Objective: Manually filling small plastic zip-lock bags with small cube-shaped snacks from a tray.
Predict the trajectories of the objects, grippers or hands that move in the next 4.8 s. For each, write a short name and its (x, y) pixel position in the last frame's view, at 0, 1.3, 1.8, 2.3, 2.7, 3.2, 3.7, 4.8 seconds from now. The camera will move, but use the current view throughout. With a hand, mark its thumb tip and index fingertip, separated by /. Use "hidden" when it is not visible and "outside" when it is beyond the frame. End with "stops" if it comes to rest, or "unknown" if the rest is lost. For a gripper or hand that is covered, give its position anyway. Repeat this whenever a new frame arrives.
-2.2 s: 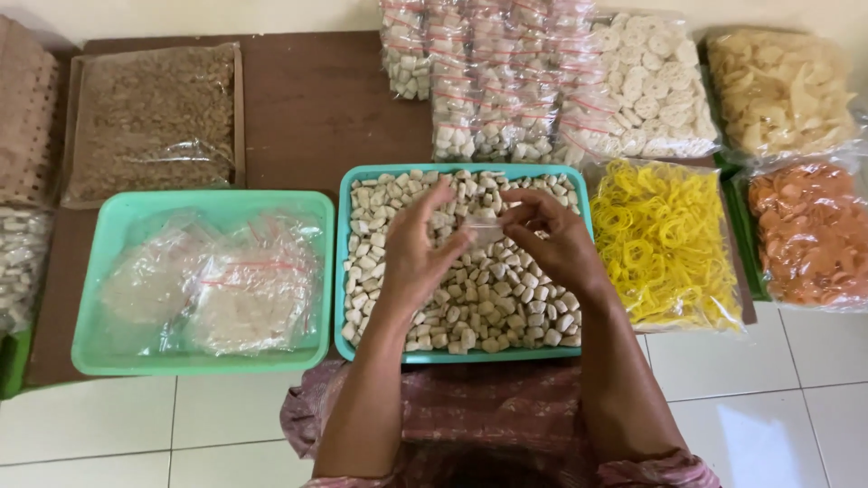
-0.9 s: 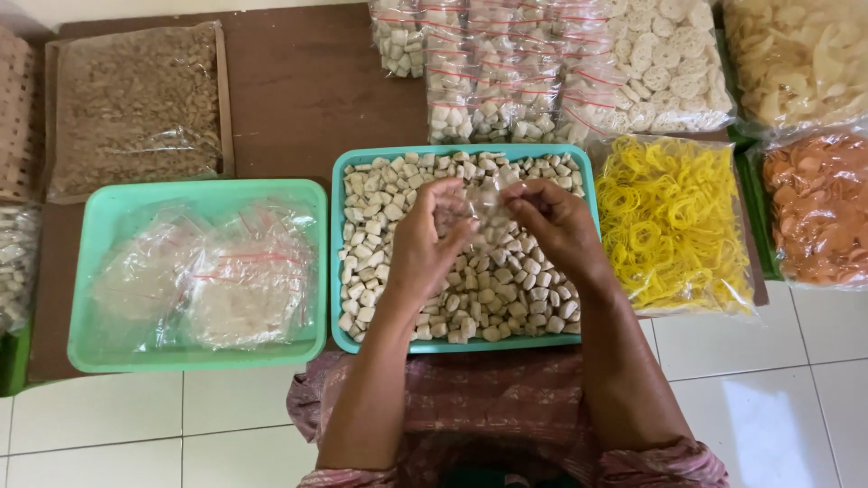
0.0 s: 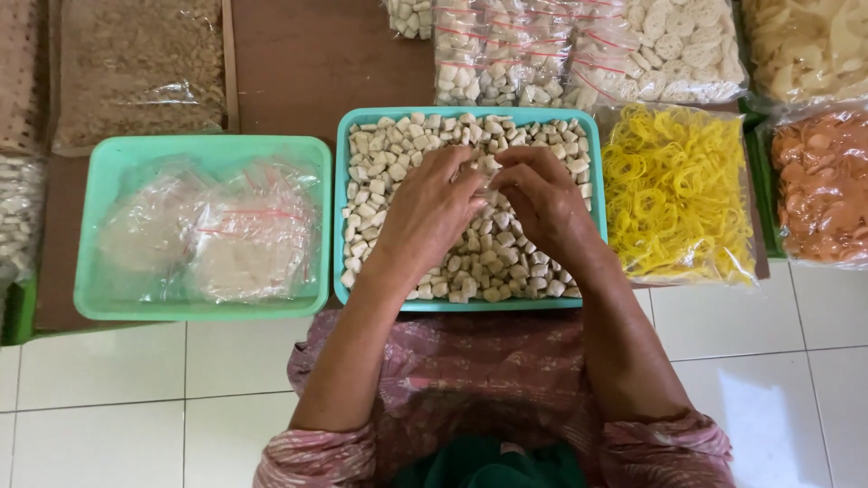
small clear zip-lock bag: (486, 176) (461, 157) (486, 193) (497, 191) (491, 176) (453, 150) (485, 182) (469, 175)
left hand: (475, 196)/(471, 186) (439, 167)/(454, 161) (473, 194)/(470, 192) (501, 200)/(498, 203) (475, 190)/(488, 191) (433, 168)/(446, 167) (453, 186)/(467, 186) (447, 183)/(459, 186)
right hand: (502, 183)/(494, 183) (473, 194)/(469, 198) (497, 186)/(495, 177) (506, 189)/(506, 187) (523, 183)/(506, 169) (487, 240)/(475, 217) (514, 171)/(514, 145) (514, 192)/(503, 169)

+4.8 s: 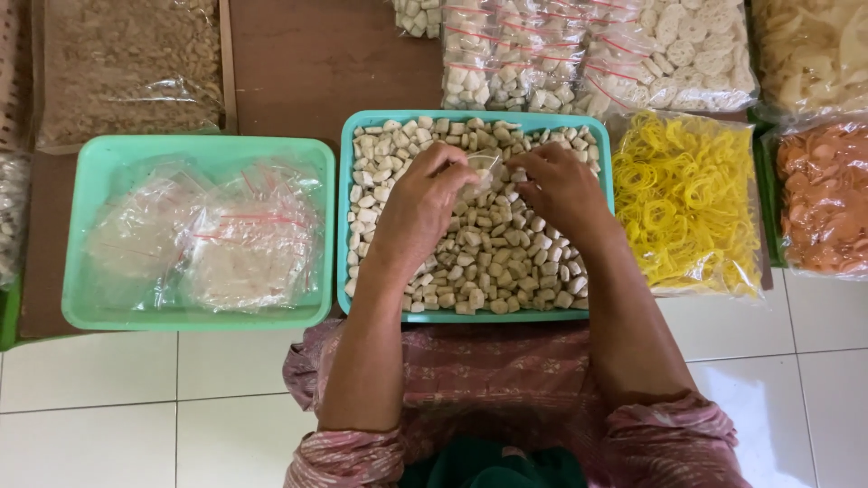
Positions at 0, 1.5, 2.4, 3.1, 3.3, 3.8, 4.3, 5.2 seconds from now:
small clear zip-lock bag: (481, 174) (492, 186) (468, 159) (493, 182) (493, 184) (496, 185) (492, 199) (500, 194)
left hand: (458, 182)/(471, 185) (464, 193)/(477, 194) (446, 171)/(457, 173) (468, 189)/(477, 192) (470, 189)/(478, 191) (472, 188)/(478, 193) (479, 190)/(485, 195) (503, 225)/(496, 199)
right hand: (522, 189)/(512, 165) (511, 177)/(497, 168) (481, 254)/(471, 227) (517, 171)/(498, 161) (516, 176)/(498, 164) (525, 183)/(507, 161) (510, 203)/(496, 186) (529, 187)/(526, 180)

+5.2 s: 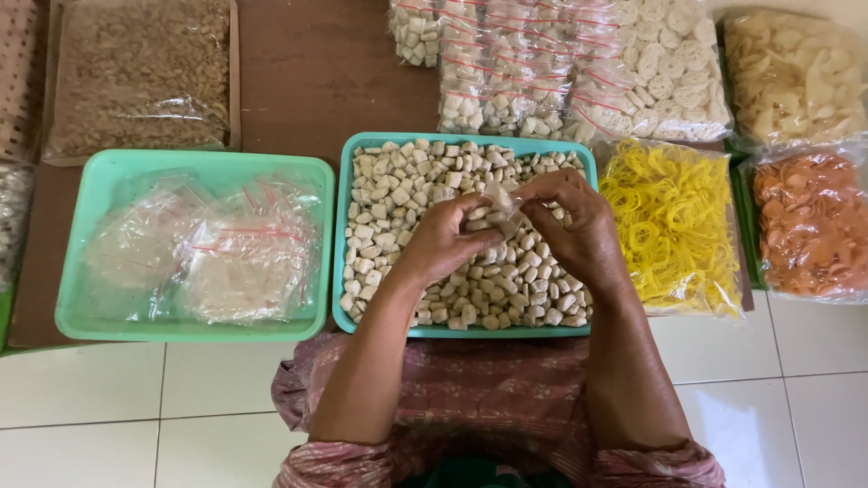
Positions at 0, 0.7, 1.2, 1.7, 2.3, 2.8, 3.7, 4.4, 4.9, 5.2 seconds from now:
small clear zip-lock bag: (496, 213) (497, 222) (500, 221) (510, 217) (503, 220) (502, 227) (498, 230) (501, 235) (498, 241) (453, 192)
left hand: (499, 242)/(492, 217) (506, 224)/(512, 219) (489, 254)/(490, 213) (489, 260)/(494, 223) (512, 253)/(510, 230) (520, 255)/(512, 242) (506, 243)/(507, 226) (510, 244)/(507, 226) (511, 244)/(519, 228) (463, 197)/(458, 167)
right hand: (523, 206)/(521, 199) (520, 213)/(520, 204) (530, 212)/(524, 202) (541, 202)/(540, 192) (527, 214)/(525, 204) (527, 219)/(527, 209) (521, 229)/(516, 216) (528, 221)/(519, 212) (519, 229)/(497, 222) (560, 189)/(544, 172)

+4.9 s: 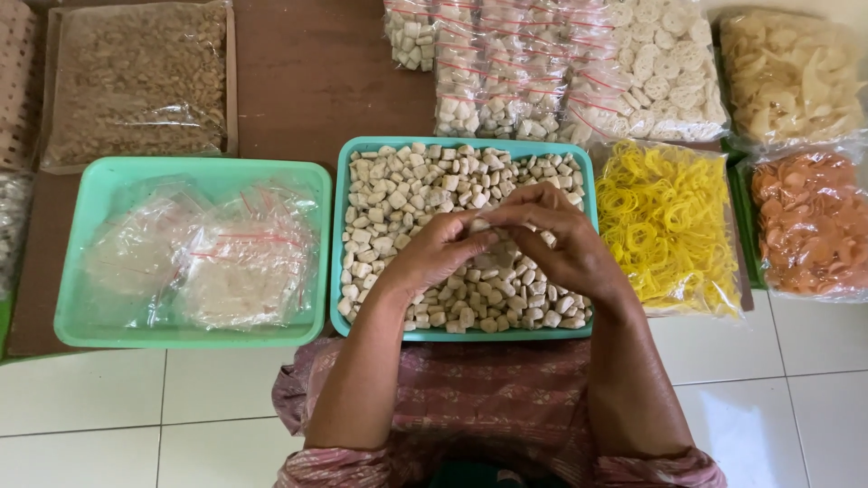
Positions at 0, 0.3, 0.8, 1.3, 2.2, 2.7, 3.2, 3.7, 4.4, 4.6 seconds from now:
small clear zip-lock bag: (491, 241) (445, 193) (458, 211) (455, 210) (474, 229) (476, 229) (476, 229) (476, 228) (459, 207) (464, 209)
left hand: (504, 244)/(511, 228) (455, 198)/(449, 168) (465, 220)/(463, 193) (475, 225)/(465, 188) (484, 253)/(479, 224) (485, 250)/(482, 224) (464, 208)/(480, 197) (467, 196)/(493, 190) (474, 214)/(467, 164) (476, 221)/(475, 173)
right hand: (512, 229)/(489, 222) (552, 188)/(535, 171) (502, 205)/(504, 190) (499, 215)/(504, 197) (496, 215)/(490, 206) (503, 215)/(494, 206) (500, 221)/(490, 208) (503, 222)/(493, 213) (524, 184)/(523, 176) (526, 197)/(524, 187)

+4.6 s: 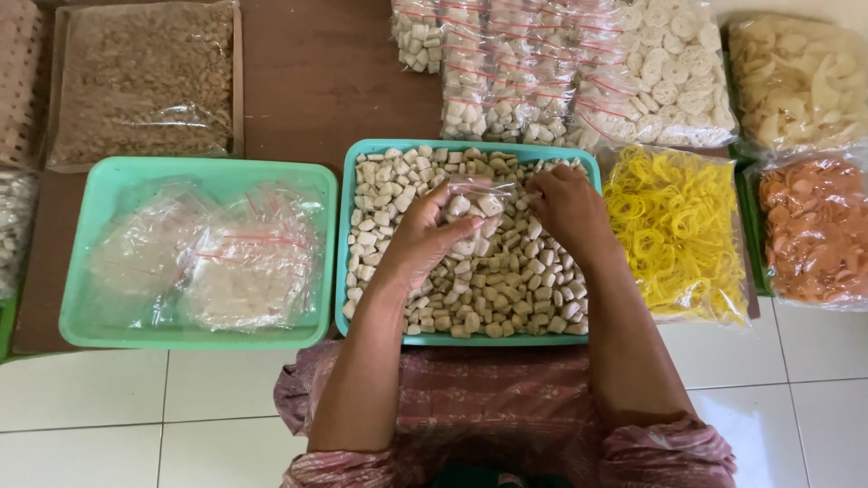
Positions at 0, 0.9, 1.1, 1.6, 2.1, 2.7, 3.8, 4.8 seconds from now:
small clear zip-lock bag: (475, 213) (486, 229) (486, 228) (489, 238) (492, 241) (491, 241) (466, 31) (461, 27)
left hand: (487, 225)/(487, 177) (491, 240)/(495, 208) (491, 240)/(492, 212) (492, 222)/(502, 214) (495, 213)/(512, 203) (504, 220)/(504, 214) (434, 186)/(426, 156) (443, 194)/(441, 163)
right hand: (535, 201)/(533, 190) (505, 211)/(502, 202) (502, 221)/(502, 204) (513, 219)/(502, 208) (505, 221)/(500, 211) (503, 226)/(510, 201) (446, 22)/(453, 10) (440, 22)/(444, 12)

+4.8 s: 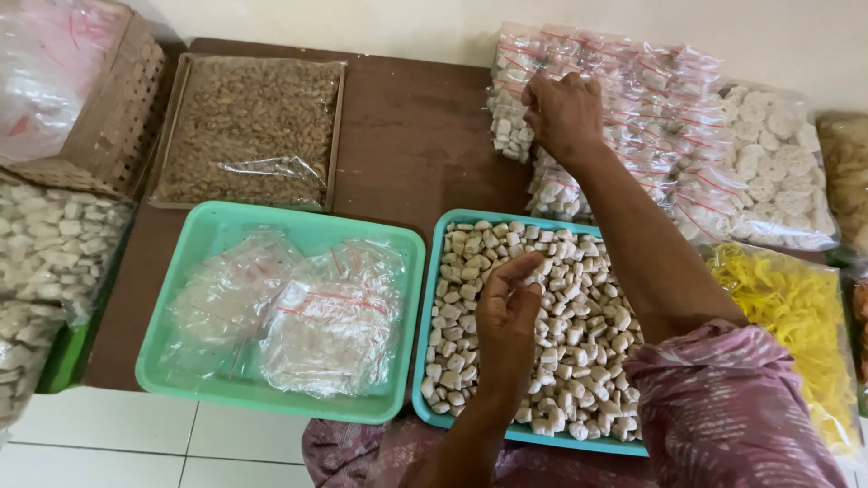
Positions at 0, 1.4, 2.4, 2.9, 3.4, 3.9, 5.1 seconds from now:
small clear zip-lock bag: hidden hidden hidden (334, 297) (349, 301) (349, 311) (591, 309)
left hand: (537, 291)/(536, 258) (351, 327)/(309, 300) (352, 330)/(326, 304) (348, 315)/(309, 286) (338, 310)/(338, 311) (335, 312)/(338, 303) (621, 336)/(596, 309)
right hand: (528, 114)/(533, 106) (664, 329)/(659, 317) (656, 331)/(650, 317) (654, 334)/(646, 321) (651, 333)/(643, 322) (648, 332)/(642, 330) (604, 316)/(597, 298)

